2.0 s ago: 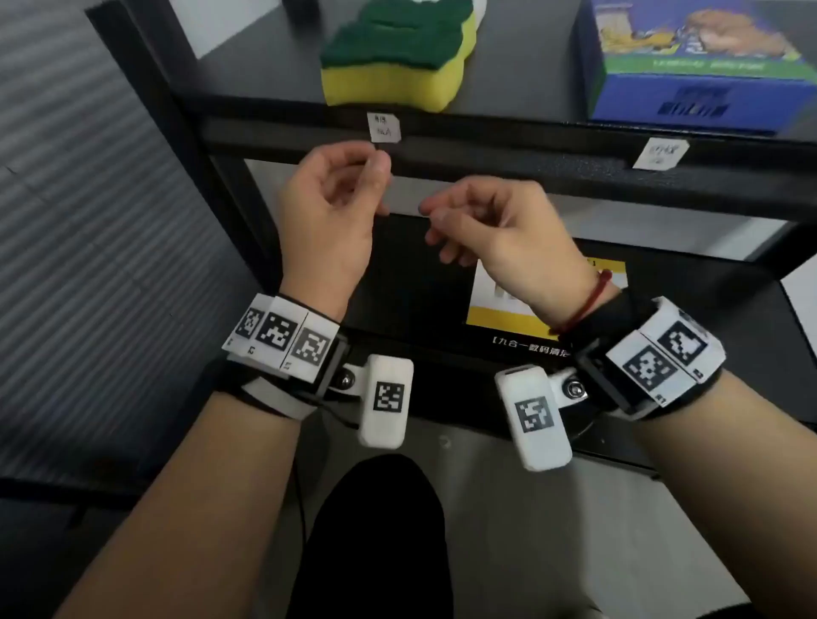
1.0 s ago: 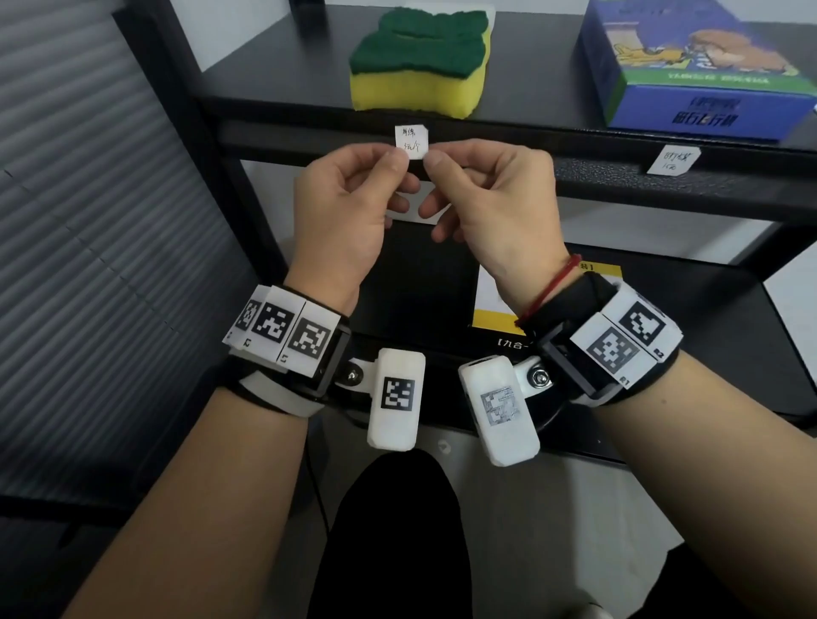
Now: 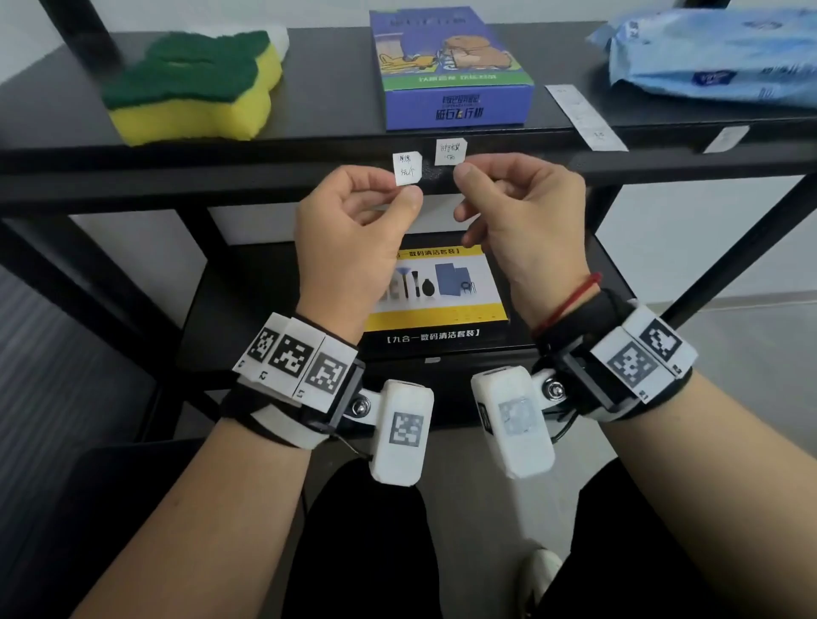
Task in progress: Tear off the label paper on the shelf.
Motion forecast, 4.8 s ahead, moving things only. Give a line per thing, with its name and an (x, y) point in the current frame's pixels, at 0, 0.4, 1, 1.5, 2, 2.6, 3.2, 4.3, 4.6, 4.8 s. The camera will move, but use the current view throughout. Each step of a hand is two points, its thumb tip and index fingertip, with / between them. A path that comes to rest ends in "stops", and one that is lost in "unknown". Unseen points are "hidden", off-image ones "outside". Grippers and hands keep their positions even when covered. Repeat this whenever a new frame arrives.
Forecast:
small white handwritten label: (407, 167) (411, 172) (475, 183) (616, 210) (626, 193) (563, 211) (440, 266) (400, 366) (401, 364) (399, 359)
small white handwritten label: (451, 152) (451, 155) (483, 201) (620, 222) (628, 206) hidden hidden hidden hidden hidden
small white handwritten label: (726, 139) (726, 139) (726, 139) (726, 139) (729, 141) (585, 227) (443, 275) hidden hidden hidden
left hand: (415, 184)/(401, 180) (418, 194)/(409, 189) (471, 220)/(471, 206) (610, 239)/(605, 226) (614, 218)/(611, 208) (561, 238)/(554, 228) (435, 283)/(435, 275) (395, 374)/(395, 369) (395, 371)/(396, 366) (394, 367)/(396, 361)
right hand: (463, 167)/(457, 173) (464, 167)/(459, 180) (498, 214)/(498, 227) (743, 177)/(741, 176) (735, 156)/(726, 164) (598, 229)/(594, 246) (471, 274)/(473, 291) (432, 368)/(436, 370) (437, 367)/(440, 370) (428, 363)/(430, 368)

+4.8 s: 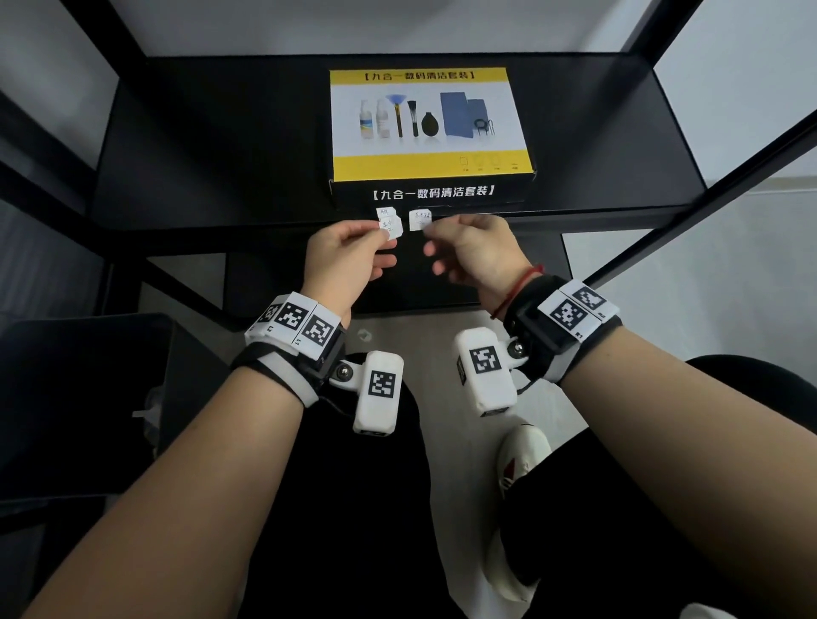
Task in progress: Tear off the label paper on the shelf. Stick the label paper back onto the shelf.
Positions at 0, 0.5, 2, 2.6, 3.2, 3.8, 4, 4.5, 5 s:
small white handwritten label: (389, 221) (397, 202) (200, 275) (98, 314) (116, 402) hidden hidden hidden hidden
small white handwritten label: (420, 219) (399, 210) hidden hidden hidden hidden hidden hidden hidden
left hand: (382, 230)/(385, 223) (389, 215)/(390, 207) (185, 255)/(174, 245) (82, 313)/(81, 313) (96, 403)/(93, 393) (155, 220)/(159, 235) (238, 117)/(245, 133) outside outside
right hand: (427, 227)/(429, 233) (401, 213)/(409, 233) (195, 265)/(199, 254) (95, 303)/(110, 305) (114, 325)/(113, 308) (158, 203)/(155, 216) (246, 100)/(246, 118) outside outside

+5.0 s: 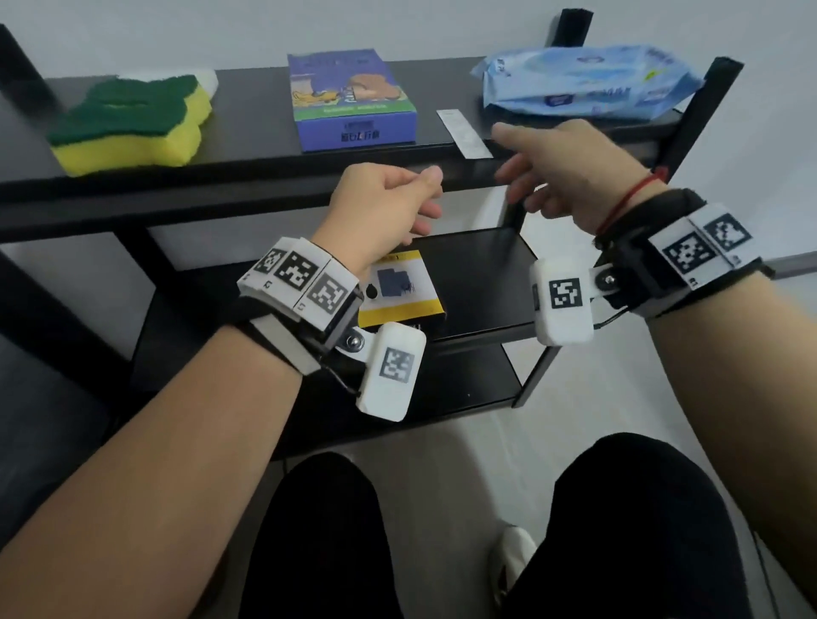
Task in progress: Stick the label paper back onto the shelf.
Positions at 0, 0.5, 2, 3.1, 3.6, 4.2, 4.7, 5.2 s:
white label backing strip: (465, 134) (435, 195) (301, 333) (306, 347) (307, 354) (300, 352) (265, 325) (184, 283)
small white handwritten label: hidden hidden (287, 304) (298, 321) (290, 313) (281, 319) (229, 284) (134, 203)
small white handwritten label: hidden hidden (294, 325) hidden (302, 337) (294, 336) (253, 308) hidden
left hand: (435, 165)/(444, 190) (417, 172)/(440, 195) (283, 317)/(285, 314) (298, 323)/(300, 319) (295, 330)/(303, 323) (287, 330)/(294, 320) (241, 299)/(249, 287) (130, 228)/(155, 260)
right hand: (493, 127)/(499, 178) (446, 234)/(456, 251) (295, 302)/(302, 311) (297, 317)/(303, 319) (295, 305)/(300, 309) (288, 307)/(290, 312) (245, 273)/(248, 281) (141, 187)/(157, 205)

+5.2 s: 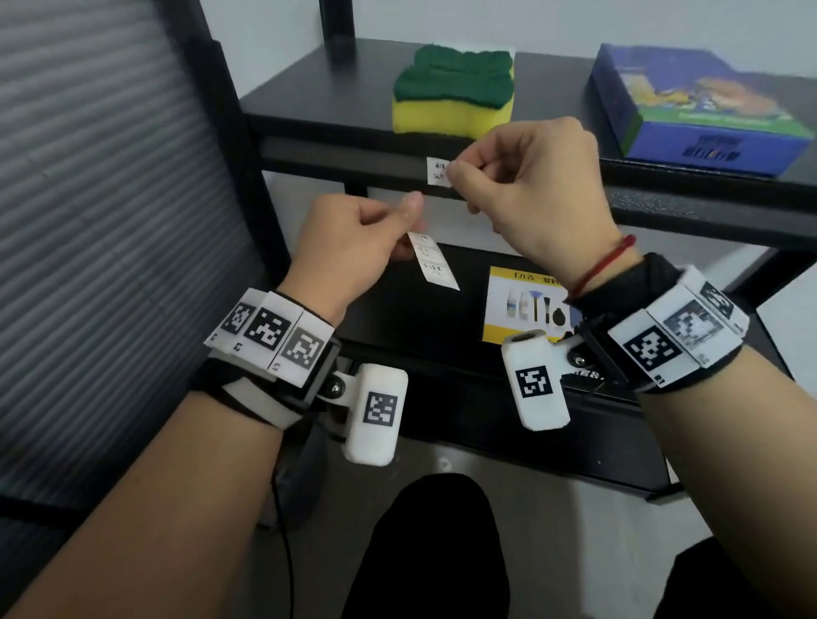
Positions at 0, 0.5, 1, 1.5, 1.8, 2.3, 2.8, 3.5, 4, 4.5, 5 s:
white label backing strip: (431, 259) (431, 223) (433, 217) (435, 214) (436, 211) (436, 211) (435, 211) (426, 211) (423, 212) (435, 232) (532, 301)
small white handwritten label: (439, 172) (440, 156) stops
left hand: (421, 195)/(428, 232) (434, 155)/(435, 191) (431, 146)/(433, 183) (435, 144)/(435, 183) (436, 143)/(437, 182) (440, 141)/(438, 180) (441, 142)/(436, 180) (435, 142)/(432, 175) (430, 149)/(427, 179) (439, 169)/(438, 190) (530, 291)/(542, 266)
right hand: (455, 159)/(457, 179) (456, 141)/(455, 166) (462, 146)/(457, 167) (463, 147)/(457, 168) (462, 144)/(458, 167) (465, 142)/(459, 164) (459, 135)/(460, 161) (458, 142)/(467, 168) (460, 144)/(469, 172) (455, 158)/(470, 182) (546, 259)/(555, 278)

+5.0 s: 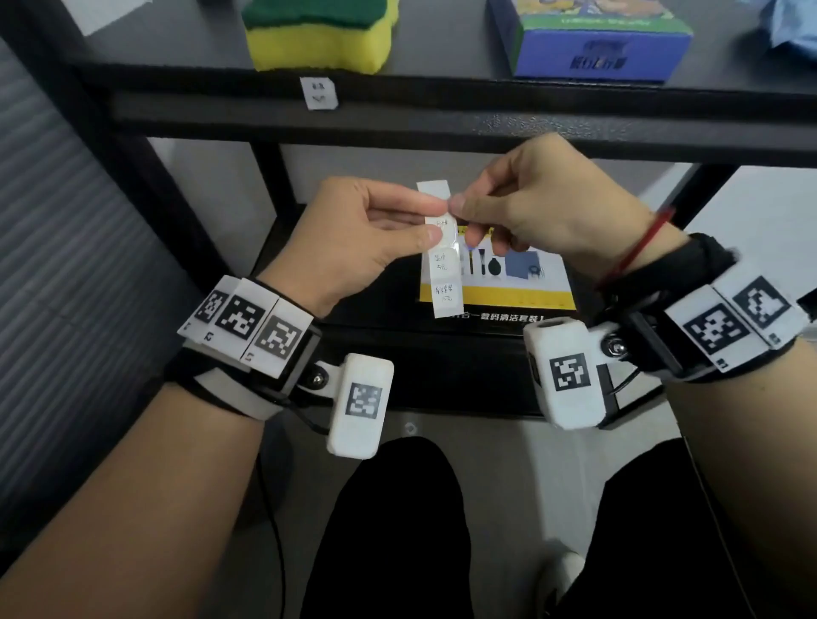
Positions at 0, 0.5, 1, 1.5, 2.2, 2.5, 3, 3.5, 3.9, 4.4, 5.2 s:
white label backing strip: (442, 249) (507, 244) (526, 250) (527, 244) (528, 226) (527, 224) (526, 224) (511, 226) (513, 264) (515, 249) (563, 211)
small white handwritten label: (442, 226) (506, 227) (531, 226) (537, 218) (533, 217) (532, 215) (532, 213) (529, 213) (545, 201) (551, 195) (588, 131)
left hand: (437, 238)/(444, 209) (494, 252)/(494, 213) (517, 255)/(530, 196) (523, 250)/(532, 188) (518, 251)/(536, 193) (514, 248)/(533, 194) (520, 243)/(533, 191) (503, 199)/(511, 189) (535, 214)/(538, 208) (542, 202)/(536, 197) (577, 149)/(577, 153)
right hand: (450, 202)/(464, 222) (519, 203)/(529, 224) (531, 222)/(548, 204) (530, 227)/(525, 198) (523, 232)/(522, 206) (519, 237)/(512, 204) (524, 226)/(528, 206) (532, 211)/(533, 186) (559, 194)/(555, 155) (568, 186)/(562, 149) (613, 135)/(605, 148)

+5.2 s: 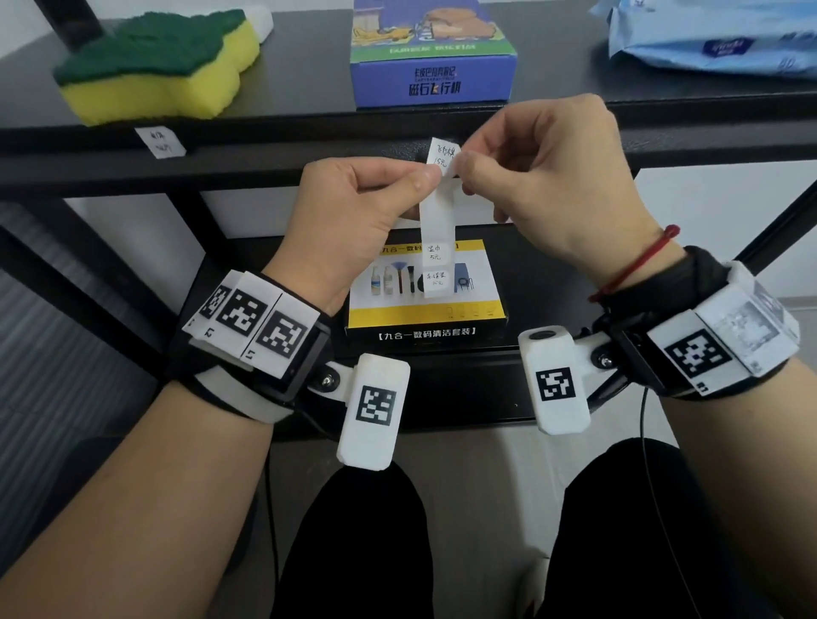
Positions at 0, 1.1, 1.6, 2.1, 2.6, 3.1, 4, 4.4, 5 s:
white label backing strip: (438, 234) (423, 218) (423, 218) (423, 219) (420, 221) (402, 222) (391, 222) (396, 227) (525, 270)
small white handwritten label: (443, 156) (431, 133) stops
left hand: (436, 173)/(440, 176) (423, 122)/(434, 146) (423, 118)/(432, 147) (421, 120)/(431, 149) (423, 121)/(433, 149) (427, 119)/(425, 158) (423, 130)/(413, 159) (431, 146)/(423, 162) (561, 230)/(545, 219)
right hand: (466, 157)/(461, 170) (448, 106)/(452, 141) (446, 102)/(451, 139) (447, 99)/(451, 137) (446, 101)/(449, 138) (440, 102)/(462, 138) (441, 115)/(468, 145) (450, 124)/(471, 149) (541, 264)/(555, 280)

